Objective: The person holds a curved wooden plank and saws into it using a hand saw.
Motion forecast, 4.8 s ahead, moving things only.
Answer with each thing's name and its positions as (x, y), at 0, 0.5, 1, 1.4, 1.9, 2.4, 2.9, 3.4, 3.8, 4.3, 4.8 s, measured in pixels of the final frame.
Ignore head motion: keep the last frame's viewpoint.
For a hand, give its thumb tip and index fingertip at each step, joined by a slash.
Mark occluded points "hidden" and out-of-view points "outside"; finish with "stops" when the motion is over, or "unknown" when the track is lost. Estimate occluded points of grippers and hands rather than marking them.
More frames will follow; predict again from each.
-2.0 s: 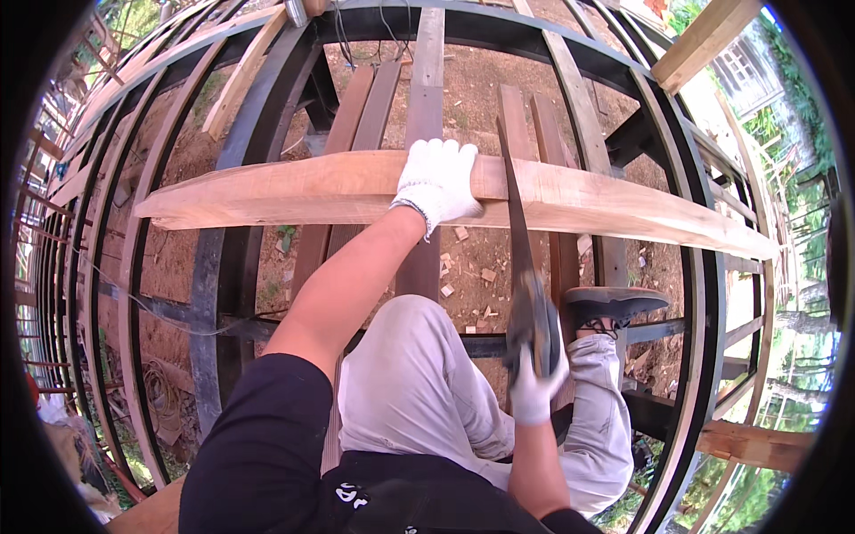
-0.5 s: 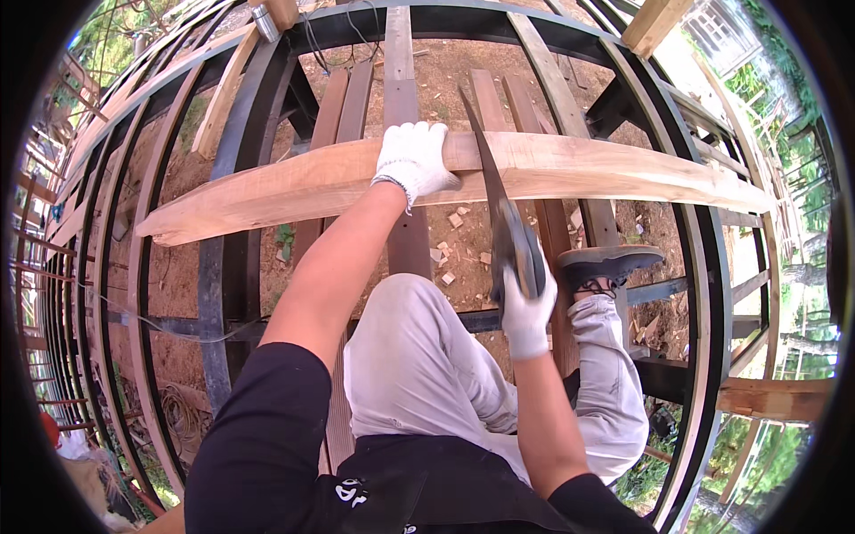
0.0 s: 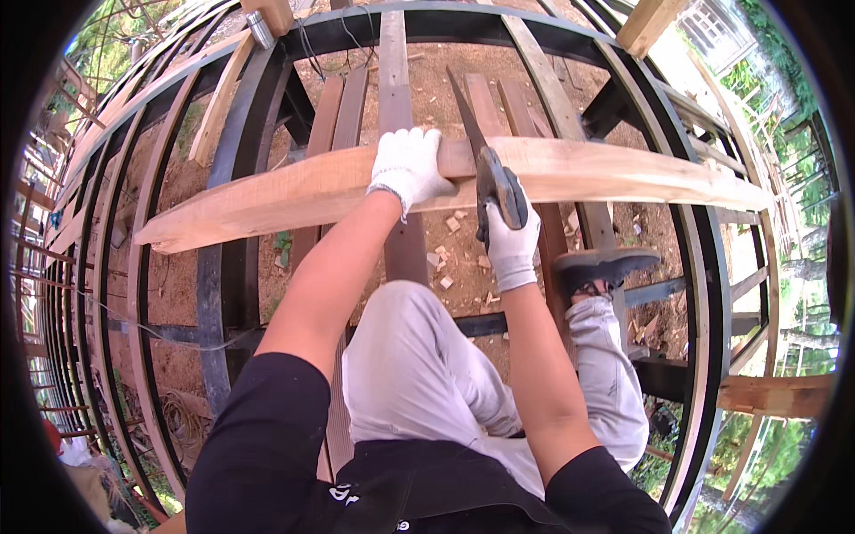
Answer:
long curved wooden plank: (444, 174) (442, 176) (425, 173) (428, 172) (431, 172) (441, 176) (430, 174) (428, 171) (425, 172) (441, 197) (454, 204)
hand saw: (486, 160) (488, 186) (493, 273) (490, 234) (481, 167) (487, 152) (487, 222) (501, 281) (485, 178) (561, 205) (562, 227)
left hand: (444, 185)/(427, 143) (449, 187)/(433, 145) (434, 184)/(420, 139) (438, 183)/(421, 141) (442, 181)/(426, 140) (453, 185)/(434, 143) (443, 185)/(427, 140) (436, 181)/(421, 136) (433, 183)/(419, 139) (437, 221)/(433, 171) (430, 245)/(434, 191)
right hand: (482, 208)/(497, 182) (492, 255)/(510, 224) (500, 349)/(518, 315) (494, 309)/(510, 277) (488, 224)/(502, 197) (489, 211)/(506, 181) (499, 294)/(515, 261) (505, 372)/(523, 334) (498, 248)/(518, 209) (556, 280)/(585, 247) (553, 304)/(582, 275)

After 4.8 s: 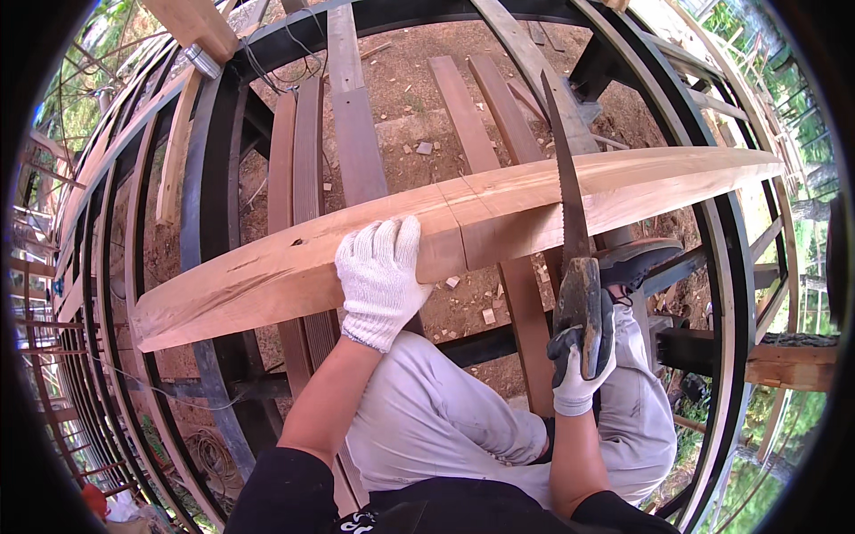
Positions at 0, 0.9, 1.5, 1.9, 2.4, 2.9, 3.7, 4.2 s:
long curved wooden plank: (441, 230) (418, 190) (415, 189) (412, 194) (407, 193) (407, 191) (400, 181) (393, 181)
hand saw: (576, 240) (499, 260) (496, 270) (485, 255) (506, 319) (487, 266) (528, 290) (511, 281)
left hand: (422, 279)/(413, 221) (413, 213)/(392, 159) (417, 204)/(396, 146) (422, 209)/(398, 155) (418, 204)/(394, 157) (420, 204)/(394, 150) (426, 204)/(401, 163) (423, 205)/(396, 157)
right hand: (570, 340)/(603, 294) (518, 366)/(536, 313) (518, 374)/(539, 323) (500, 344)/(524, 297) (518, 425)/(544, 376) (508, 357)/(527, 313) (541, 389)/(556, 361) (524, 392)/(544, 361)

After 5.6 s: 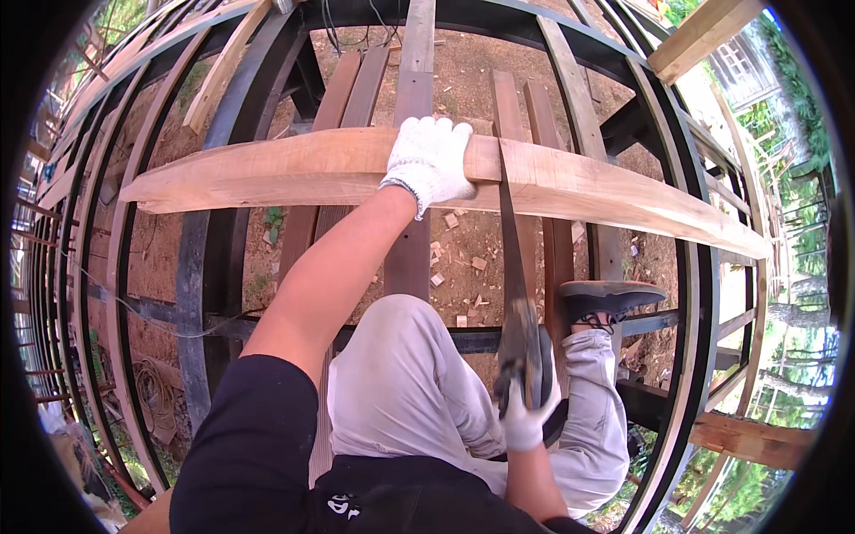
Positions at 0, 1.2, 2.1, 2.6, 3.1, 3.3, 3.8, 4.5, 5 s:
long curved wooden plank: (457, 171) (457, 174) (472, 178) (476, 180) (460, 177) (476, 177) (478, 177) (479, 181) (475, 172)
hand saw: (514, 278) (517, 300) (519, 173) (524, 183) (513, 267) (523, 171) (524, 200) (527, 166) (520, 241)
right hand: (516, 362)/(542, 325) (514, 383)/(538, 342) (522, 239)/(544, 213) (518, 255)/(544, 223) (515, 348)/(539, 313) (516, 236)/(538, 208) (520, 276)/(544, 245) (518, 226)/(539, 200) (514, 329)/(540, 295)

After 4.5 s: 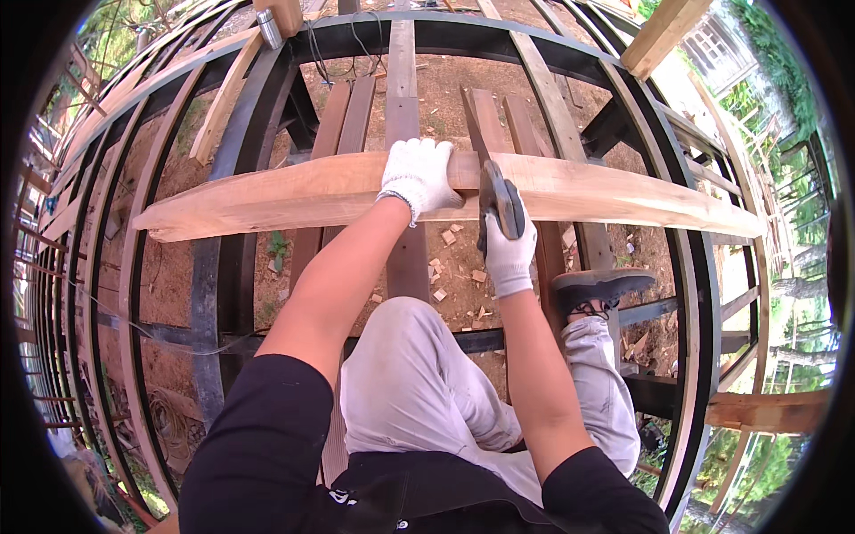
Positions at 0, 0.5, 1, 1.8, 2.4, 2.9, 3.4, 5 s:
long curved wooden plank: (446, 187) (441, 179) (420, 189) (420, 189) (403, 180) (405, 181) (409, 182) hidden
hand saw: (488, 167) (490, 237) (481, 208) (471, 168) stops
left hand: (456, 197)/(443, 152) (452, 194)/(438, 149) (511, 236)/(547, 233) outside/(716, 491) (412, 201)/(398, 142) stops
right hand: (486, 222)/(504, 196) (495, 318)/(516, 284) (478, 215)/(497, 185) (480, 213)/(494, 191) (483, 220)/(500, 189) (482, 227)/(507, 190) (487, 244)/(513, 212) (484, 241)/(508, 212)

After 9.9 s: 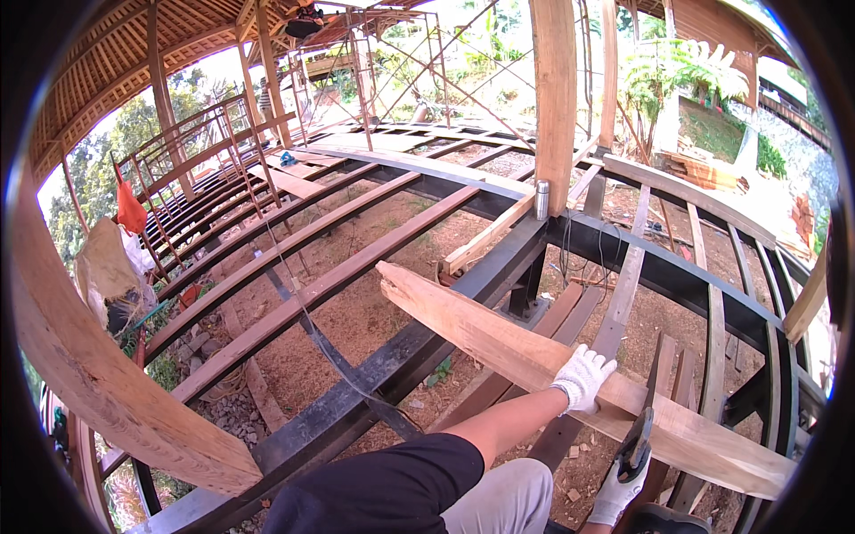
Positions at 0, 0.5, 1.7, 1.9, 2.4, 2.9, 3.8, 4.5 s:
left hand: (596, 409)/(611, 362) (596, 410)/(611, 363) (552, 487)/(554, 463) (551, 486)/(552, 463) (549, 484)/(551, 460) (553, 485)/(558, 460) (543, 479)/(550, 454) (545, 480)/(549, 456)
right hand: (618, 464)/(647, 448) (630, 487)/(674, 472) (662, 529)/outside (653, 531)/(665, 531) (624, 510)/(637, 511) (579, 501)/(582, 502) unknown

